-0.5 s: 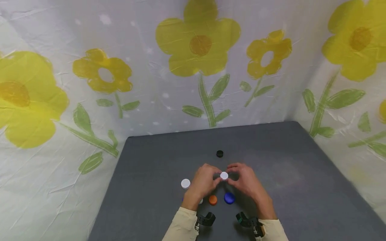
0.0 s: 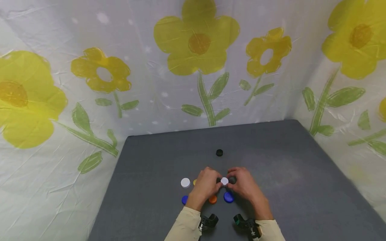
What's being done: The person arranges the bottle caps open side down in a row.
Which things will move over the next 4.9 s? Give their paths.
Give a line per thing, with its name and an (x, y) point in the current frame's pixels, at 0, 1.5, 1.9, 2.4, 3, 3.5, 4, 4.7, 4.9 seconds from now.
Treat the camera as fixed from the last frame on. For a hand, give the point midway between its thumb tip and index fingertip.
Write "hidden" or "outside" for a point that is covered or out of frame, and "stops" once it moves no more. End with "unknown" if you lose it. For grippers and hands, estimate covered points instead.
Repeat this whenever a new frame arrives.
black bottle cap: (220, 153) (220, 153) (220, 153) (220, 153) (220, 152) (219, 151) (220, 156) (221, 166) (222, 166)
left hand: (219, 180) (212, 152) (213, 152) (213, 153) (214, 152) (214, 151) (214, 157) (215, 166) (215, 165)
right hand: (223, 181) (220, 152) (220, 151) (219, 154) (219, 152) (218, 152) (219, 157) (219, 166) (220, 166)

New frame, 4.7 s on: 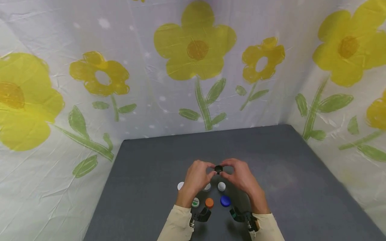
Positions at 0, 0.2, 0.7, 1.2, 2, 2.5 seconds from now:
black bottle cap: (218, 169) (219, 169) (219, 168) (216, 165) (223, 165) (234, 171)
left hand: (212, 170) (212, 169) (214, 168) (211, 166) (216, 165) (228, 172)
right hand: (216, 170) (217, 169) (217, 169) (217, 165) (221, 166) (232, 172)

